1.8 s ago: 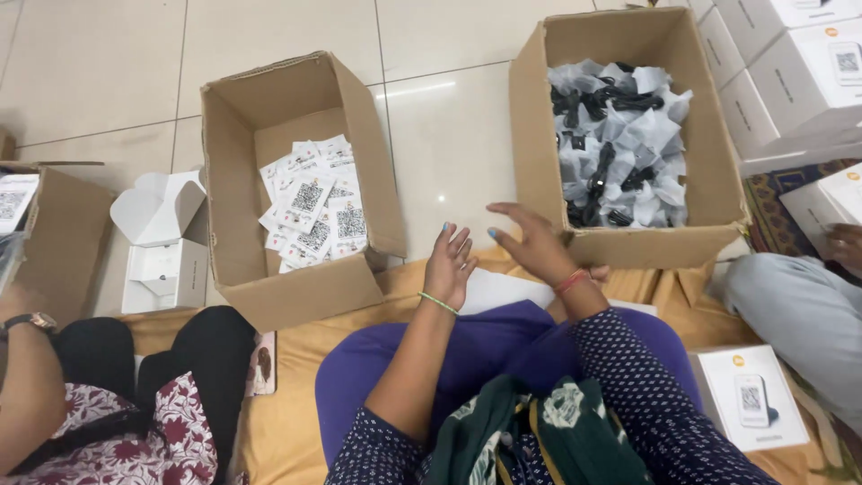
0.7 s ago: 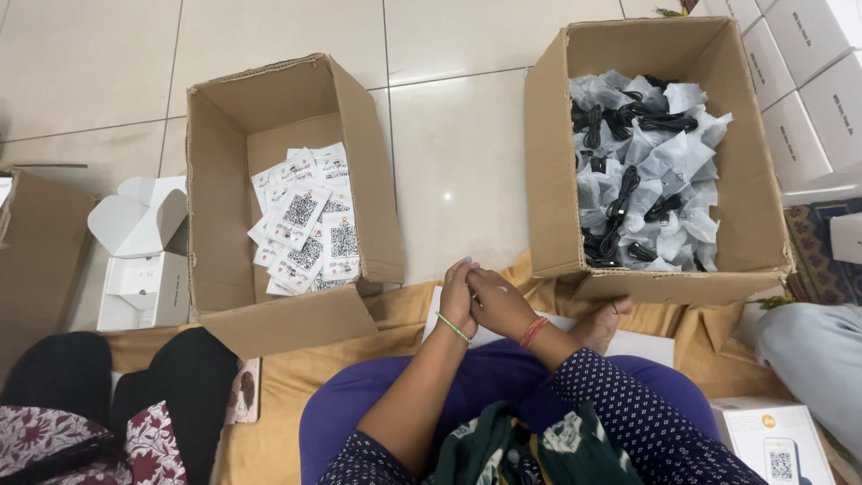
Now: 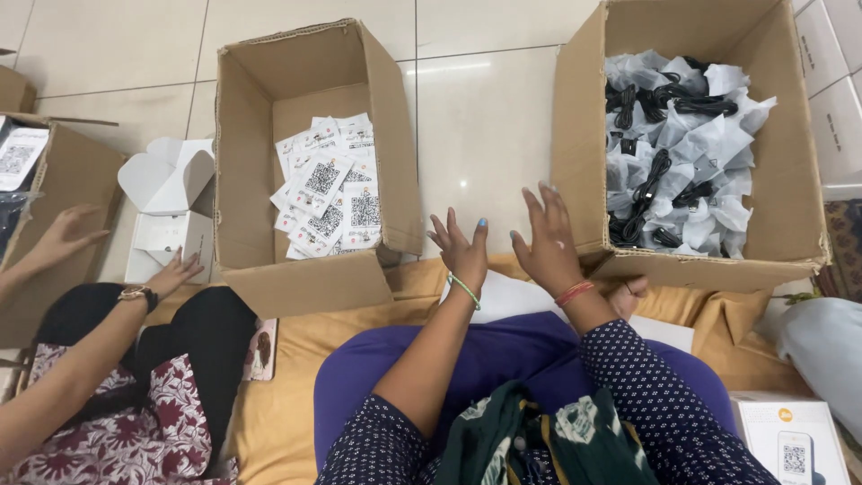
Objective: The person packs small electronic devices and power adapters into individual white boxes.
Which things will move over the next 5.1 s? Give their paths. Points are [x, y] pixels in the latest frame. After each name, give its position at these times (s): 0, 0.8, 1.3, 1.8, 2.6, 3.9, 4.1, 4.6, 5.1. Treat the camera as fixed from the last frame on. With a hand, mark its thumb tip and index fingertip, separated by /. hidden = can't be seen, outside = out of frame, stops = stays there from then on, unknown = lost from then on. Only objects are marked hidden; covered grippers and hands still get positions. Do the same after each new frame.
left hand: [485, 224]/[449, 210] [500, 239]/[457, 203] [512, 239]/[473, 199] [535, 259]/[507, 214] [636, 169]/[661, 129] [633, 195]/[640, 152] [634, 198]/[644, 157] [634, 211]/[640, 180] [676, 165]/[693, 129]
right hand: [514, 234]/[528, 190] [574, 223]/[609, 177] [593, 223]/[606, 206] [623, 220]/[626, 193] [658, 179]/[692, 151] [652, 185]/[648, 172] [654, 186]/[653, 182] [653, 204]/[655, 194] [685, 153]/[692, 141]

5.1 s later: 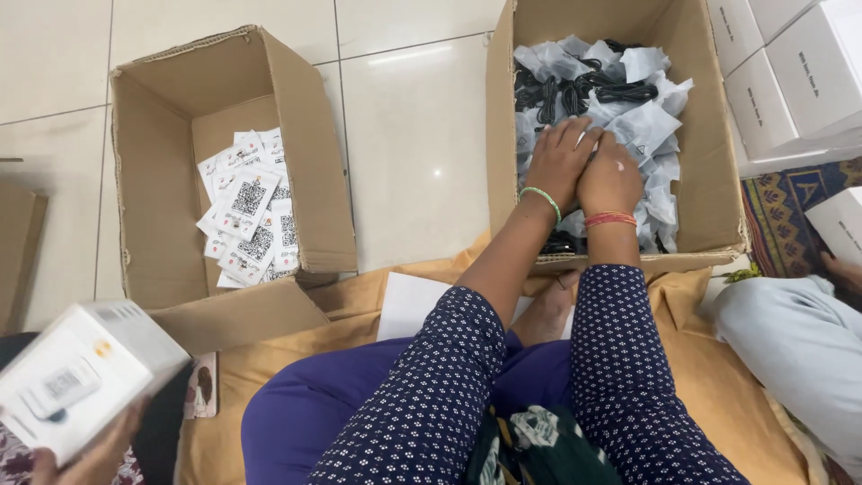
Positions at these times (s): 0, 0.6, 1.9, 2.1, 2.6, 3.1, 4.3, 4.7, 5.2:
white device box with QR picture: [84, 381] [84, 381] [253, 483] [260, 484] outside [375, 300] [410, 236] [422, 242] [430, 239]
left hand: [587, 165]/[596, 130] [423, 214]/[400, 179] outside outside outside [344, 289]/[326, 241] [390, 245]/[359, 237] [405, 256]/[366, 234] [446, 284]/[385, 226]
right hand: [594, 153]/[601, 140] [441, 204]/[436, 169] outside/[239, 450] outside/[251, 446] [192, 483]/[205, 450] [400, 279]/[395, 233] [452, 254]/[468, 215] [500, 206]/[559, 159] [477, 254]/[488, 188]

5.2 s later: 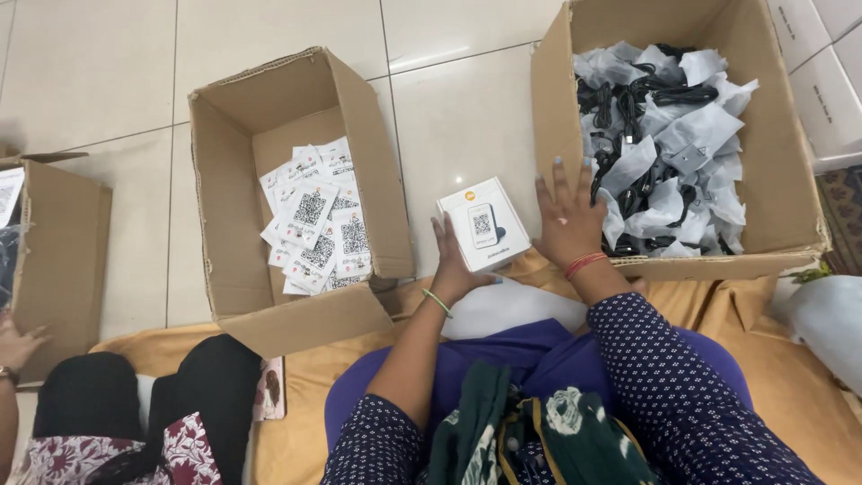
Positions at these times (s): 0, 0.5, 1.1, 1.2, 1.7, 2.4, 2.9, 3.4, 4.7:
left hand: [497, 271]/[440, 213] [466, 242]/[418, 230] [447, 231]/[450, 220] [446, 229]/[443, 220] [454, 245]/[442, 214] [481, 256]/[448, 219] [475, 264]/[450, 228] [464, 245]/[434, 202] [449, 232]/[445, 207]
right hand: [532, 238]/[545, 171] [508, 271]/[519, 209] [489, 268]/[457, 227] [495, 273]/[458, 228] [511, 250]/[485, 223] [518, 250]/[490, 236] [519, 216]/[502, 204] [515, 221]/[498, 213] [481, 247]/[476, 241]

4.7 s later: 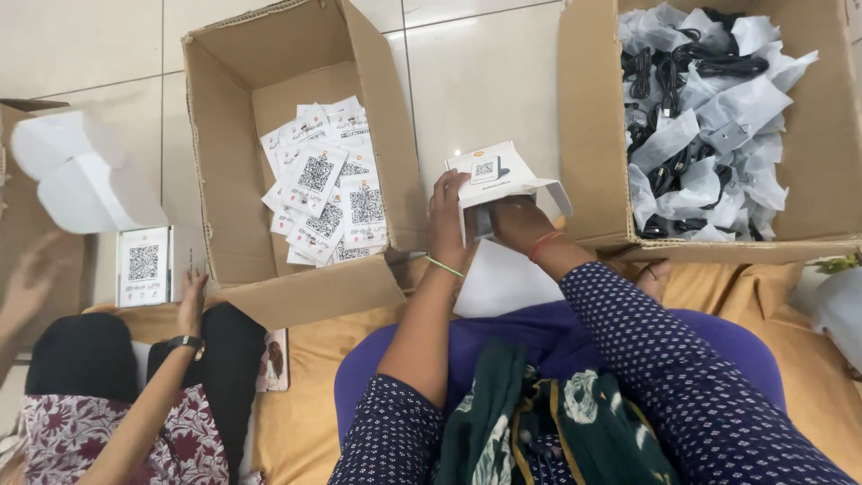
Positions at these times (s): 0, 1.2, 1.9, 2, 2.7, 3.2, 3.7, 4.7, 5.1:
white device box with QR picture: [496, 186] [498, 176] [497, 185] [496, 177] [528, 193] stops
coiled black cable: hidden hidden [556, 231] [571, 213] [514, 197] [543, 166] [672, 99] hidden hidden
power adapter in translucent wrap: hidden hidden [526, 210] [528, 199] [541, 169] [594, 129] [729, 102] [699, 130] [699, 130]
left hand: [469, 201]/[467, 174] [469, 206]/[466, 174] [474, 200]/[468, 171] [481, 223]/[472, 171] [527, 189]/[516, 162] [532, 154]/[536, 143] [671, 93]/[655, 68] [636, 130]/[626, 102] [460, 253]/[466, 199]
right hand: [499, 218]/[493, 211] [480, 204]/[482, 185] [557, 216]/[535, 197] [570, 193]/[548, 177] [564, 180]/[548, 151] [616, 145]/[609, 111] [750, 109]/[756, 79] [767, 112]/[780, 97] [628, 126]/[627, 92]

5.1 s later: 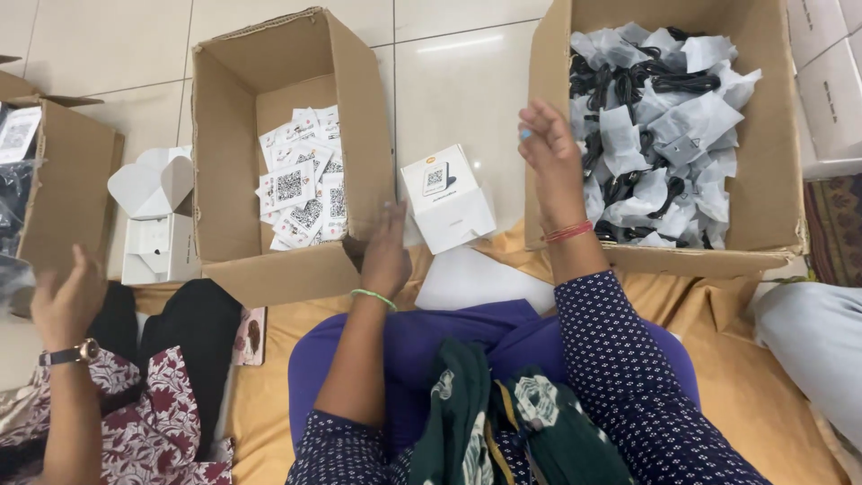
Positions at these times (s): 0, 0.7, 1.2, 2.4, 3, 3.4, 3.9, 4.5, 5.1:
white device box with QR picture: [446, 198] [447, 197] [446, 198] [440, 185] [462, 185] [457, 180] [451, 180] [438, 186] [451, 187]
left hand: [397, 249]/[401, 199] [448, 264]/[410, 196] [436, 224]/[418, 201] [417, 209]/[403, 174] [416, 207]/[410, 174] [417, 209]/[412, 180] [416, 207]/[413, 189] [421, 227]/[416, 187] [441, 235]/[417, 198]
right hand: [530, 133]/[533, 102] [469, 234]/[457, 188] [467, 226]/[461, 184] [442, 212]/[430, 191] [451, 209]/[455, 194] [444, 216]/[450, 208] [450, 220]/[449, 197] [476, 246]/[465, 169] [478, 244]/[467, 195]

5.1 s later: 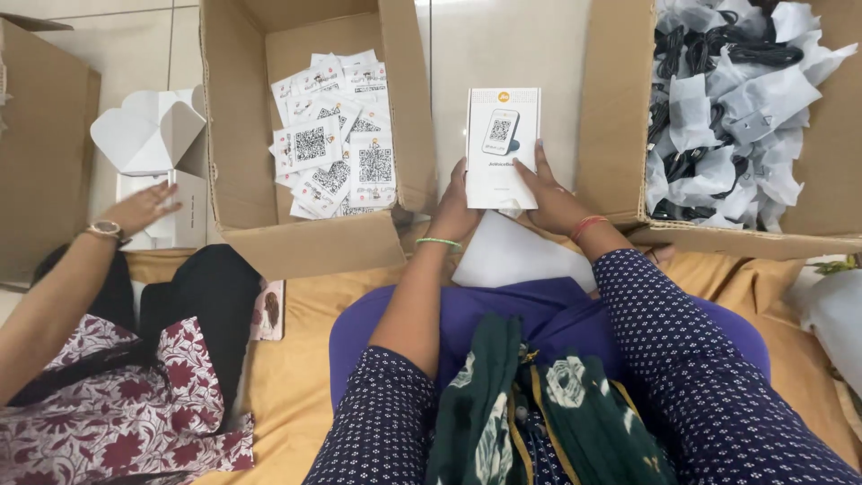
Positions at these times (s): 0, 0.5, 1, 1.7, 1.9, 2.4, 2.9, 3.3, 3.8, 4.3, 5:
white device box with QR picture: [502, 148] [507, 152] [512, 158] [512, 169] [513, 171] [511, 169] [511, 160] [508, 155] [506, 156] [534, 135] [839, 241]
left hand: [483, 199]/[460, 157] [467, 169]/[460, 143] [467, 166]/[469, 150] [469, 159]/[467, 153] [471, 160]/[465, 154] [479, 179]/[463, 154] [477, 180]/[468, 158] [488, 184]/[456, 173] [484, 179]/[470, 176] [504, 187]/[484, 161] [759, 295]/[723, 232]
right hand: [523, 210]/[517, 158] [546, 155]/[549, 124] [558, 149]/[565, 113] [553, 182]/[547, 139] [547, 187]/[544, 147] [540, 171]/[553, 132] [540, 163]/[550, 135] [531, 181]/[551, 159] [531, 172]/[545, 159] [572, 162]/[581, 136] outside

